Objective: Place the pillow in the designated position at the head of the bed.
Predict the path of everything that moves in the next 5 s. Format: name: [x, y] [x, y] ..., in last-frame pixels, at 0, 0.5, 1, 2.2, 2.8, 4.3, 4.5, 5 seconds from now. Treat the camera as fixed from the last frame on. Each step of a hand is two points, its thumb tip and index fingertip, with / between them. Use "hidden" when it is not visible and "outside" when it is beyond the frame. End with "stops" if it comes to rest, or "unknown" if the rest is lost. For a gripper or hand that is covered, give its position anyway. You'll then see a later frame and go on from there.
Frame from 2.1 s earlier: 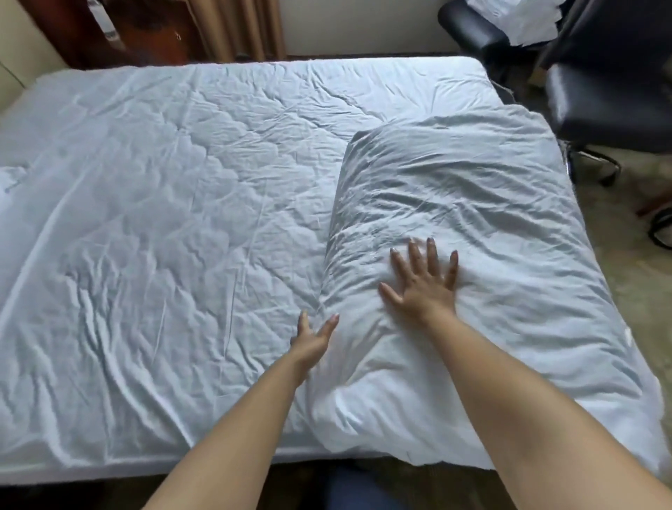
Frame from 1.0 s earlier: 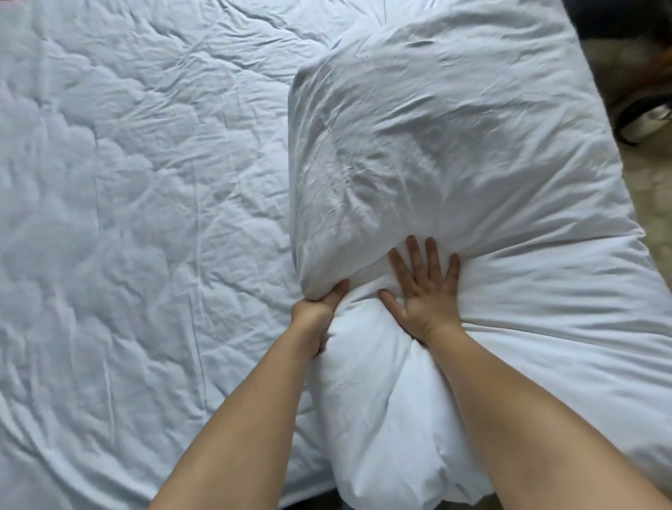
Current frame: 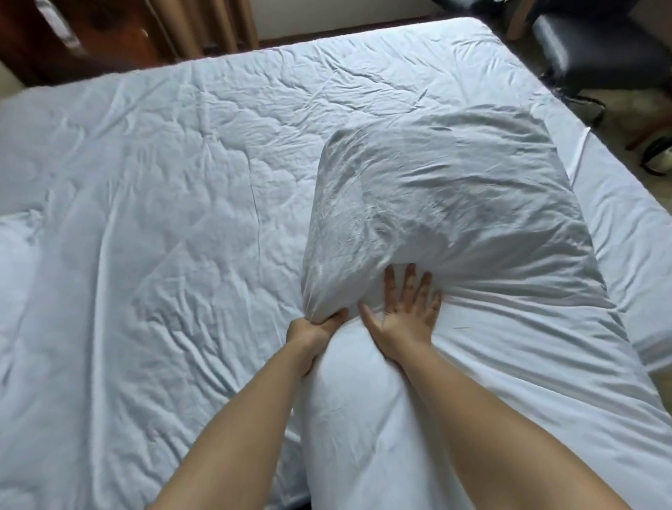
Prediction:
folded white duvet: [462, 305] [418, 310] [309, 341] [148, 318] [144, 335] [104, 298] stops
white pillow: [15, 284] [15, 284] [15, 284] [15, 284] [15, 284] [15, 284] [15, 284] outside
left hand: [349, 308]/[327, 321] [262, 306]/[253, 319] [95, 342]/[105, 361] outside outside outside outside outside
right hand: [363, 303]/[394, 265] [290, 305]/[319, 266] [112, 370]/[156, 316] outside outside outside outside outside

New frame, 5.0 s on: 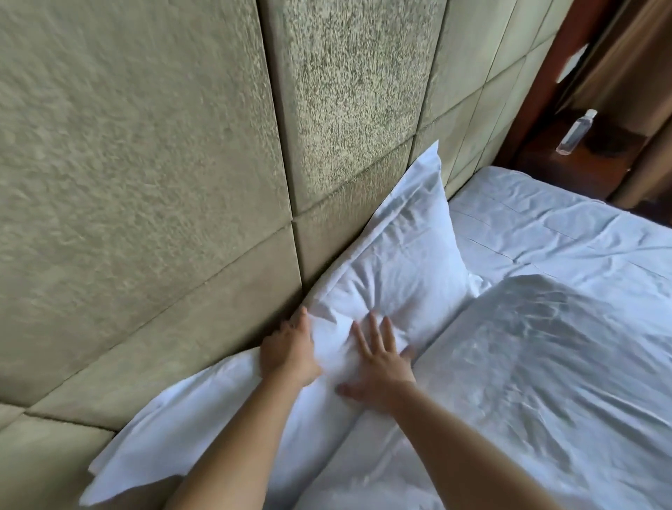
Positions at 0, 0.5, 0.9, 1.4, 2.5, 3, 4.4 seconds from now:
white pillow: [331, 342] [348, 363] [352, 477] hidden outside outside outside
left hand: [317, 361]/[297, 307] [337, 350]/[340, 349] [516, 380]/[504, 324] unknown
right hand: [337, 387]/[355, 321] [358, 398]/[410, 319] [498, 403]/[644, 256] unknown

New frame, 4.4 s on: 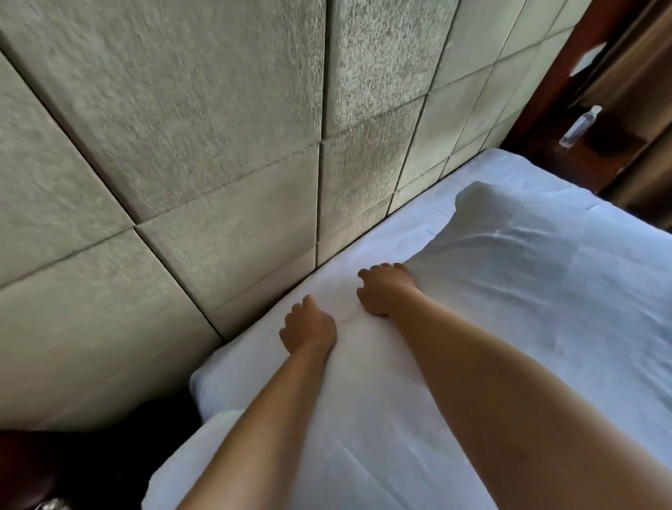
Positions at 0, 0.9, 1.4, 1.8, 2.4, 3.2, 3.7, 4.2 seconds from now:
white pillow: [462, 379] [438, 362] [385, 276] [379, 284] [394, 331] [482, 392] [467, 422] [416, 441]
left hand: [312, 313]/[307, 298] [337, 321]/[324, 349] [277, 226]/[265, 247] [270, 244]/[269, 252] [302, 272]/[300, 266] outside/[259, 457] outside outside
right hand: [365, 285]/[362, 276] [367, 311]/[369, 306] [313, 206]/[316, 204] [310, 205]/[312, 206] [374, 270]/[365, 252] [392, 509]/outside outside/[382, 507] outside

